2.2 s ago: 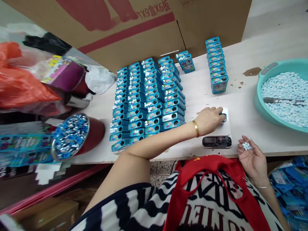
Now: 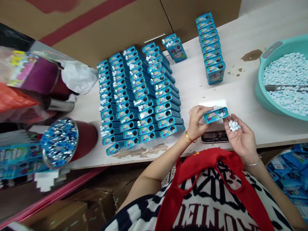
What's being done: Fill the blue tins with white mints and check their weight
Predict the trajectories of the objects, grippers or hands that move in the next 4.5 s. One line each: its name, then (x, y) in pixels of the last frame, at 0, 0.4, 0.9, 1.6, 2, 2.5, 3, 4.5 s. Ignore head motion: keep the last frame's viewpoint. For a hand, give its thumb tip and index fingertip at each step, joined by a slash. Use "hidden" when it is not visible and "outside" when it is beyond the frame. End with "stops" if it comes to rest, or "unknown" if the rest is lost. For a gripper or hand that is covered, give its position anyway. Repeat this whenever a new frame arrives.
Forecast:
blue mint tin: (215, 115) (214, 112) (214, 113) (214, 113) (214, 113) (214, 113) (214, 113) (219, 77)
handful of white mints: (234, 126) (241, 132) (242, 138) (236, 133) (234, 136) (239, 134) (250, 132) (250, 130)
left hand: (213, 119)/(213, 110) (215, 119)/(209, 106) (181, 109)/(177, 94) (225, 139)/(230, 134) (230, 136)/(229, 134) (219, 114)/(218, 110) (203, 109)/(201, 104) (220, 82)/(218, 70)
right hand: (238, 120)/(235, 116) (245, 125)/(241, 122) (245, 131)/(241, 127) (241, 127)/(233, 121) (235, 129)/(230, 123) (243, 126)/(236, 122) (256, 125)/(249, 120) (255, 125)/(251, 119)

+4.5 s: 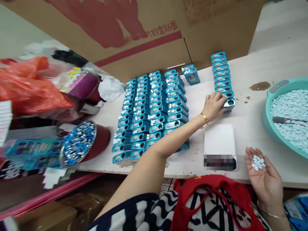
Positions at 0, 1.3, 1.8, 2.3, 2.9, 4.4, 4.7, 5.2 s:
blue mint tin: (192, 76) (228, 138) (223, 137) (223, 137) (221, 138) (217, 138) stops
handful of white mints: (258, 163) (261, 181) hidden hidden (233, 161) (249, 165) (253, 165) (250, 165)
left hand: (228, 109)/(228, 98) (227, 141)/(225, 139) (252, 194)/(251, 187) unknown
right hand: (263, 158)/(258, 150) (267, 174)/(260, 167) (253, 176)/(244, 168) (245, 176)/(239, 168) (236, 155)/(231, 150) (255, 159)/(249, 154) (259, 160)/(253, 153) (256, 159)/(249, 154)

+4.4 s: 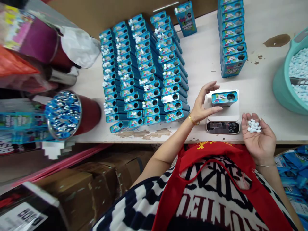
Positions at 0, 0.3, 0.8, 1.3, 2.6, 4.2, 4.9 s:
blue mint tin: (224, 99) (224, 99) (224, 99) (234, 102) (227, 101) stops
handful of white mints: (254, 126) (257, 126) (254, 126) (241, 119) (252, 133) (245, 133) (246, 132)
left hand: (223, 107)/(216, 80) (214, 108)/(212, 81) (220, 110)/(218, 83) (231, 112)/(240, 106) (207, 103)/(209, 84) (242, 137)/(241, 138) (238, 113)/(241, 110)
right hand: (260, 120)/(256, 115) (265, 121)/(260, 115) (261, 121)/(255, 116) (246, 111)/(245, 106) (260, 126)/(253, 122) (248, 127)/(245, 120) (251, 125)/(247, 119)

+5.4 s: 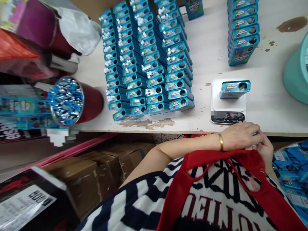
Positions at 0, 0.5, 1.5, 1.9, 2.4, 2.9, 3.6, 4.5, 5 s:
blue mint tin: (235, 89) (235, 89) (246, 58) (243, 59) stops
blue mint tin: (194, 8) (194, 8) (194, 8) outside (207, 32) (243, 87) (232, 91) (229, 99) (223, 100)
handful of white mints: hidden hidden (262, 127) (266, 121) (267, 92) (266, 104) (254, 113) (237, 119) (241, 115)
left hand: (258, 143)/(255, 140) (255, 141)/(254, 138) (249, 62)/(251, 48) outside (211, 24)/(204, 26) (247, 92)/(247, 83) (209, 112)/(214, 112) (221, 105)/(224, 93) (218, 109)/(222, 108)
right hand: (257, 129)/(255, 124) (254, 128)/(251, 125) (266, 121)/(264, 114) (270, 116)/(274, 108) (272, 86)/(269, 80) (272, 97)/(269, 91) (258, 106)/(257, 101) (241, 109)/(238, 104) (242, 106)/(243, 100)

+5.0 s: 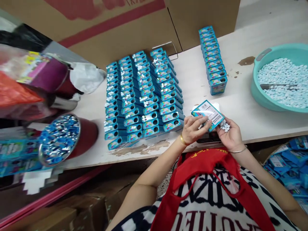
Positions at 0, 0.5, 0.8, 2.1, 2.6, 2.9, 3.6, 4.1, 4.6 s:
blue mint tin: (209, 116) (207, 113) (205, 112) (205, 112) (205, 112) (205, 112) (275, 67) (261, 78) (206, 113)
handful of white mints: (225, 126) (236, 124) (253, 128) (243, 135) (234, 135) (229, 132) (287, 90) (285, 94) (244, 124)
left hand: (206, 124)/(209, 123) (205, 118)/(203, 112) (205, 124)/(194, 109) (241, 149)/(243, 146) (230, 134)/(230, 134) (214, 124)/(205, 104) (281, 77)/(280, 79) (265, 86)/(257, 76) (209, 118)/(205, 109)
right hand: (224, 118)/(223, 114) (237, 118)/(235, 114) (256, 122)/(254, 118) (245, 131)/(240, 127) (234, 128)/(229, 122) (231, 125)/(227, 121) (298, 81)/(299, 74) (294, 88)/(298, 80) (249, 117)/(244, 112)

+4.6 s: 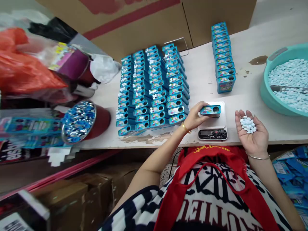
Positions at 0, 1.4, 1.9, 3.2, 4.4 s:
handful of white mints: (248, 124) (231, 138) (231, 125) (235, 126) (235, 126)
left hand: (213, 116)/(210, 107) (217, 127)/(208, 108) (213, 120)/(217, 113) (211, 117)/(207, 107) (211, 119)/(209, 103)
right hand: (253, 118)/(249, 112) (234, 132)/(230, 127) (234, 118)/(231, 114) (240, 119)/(236, 116) (239, 120)/(235, 116)

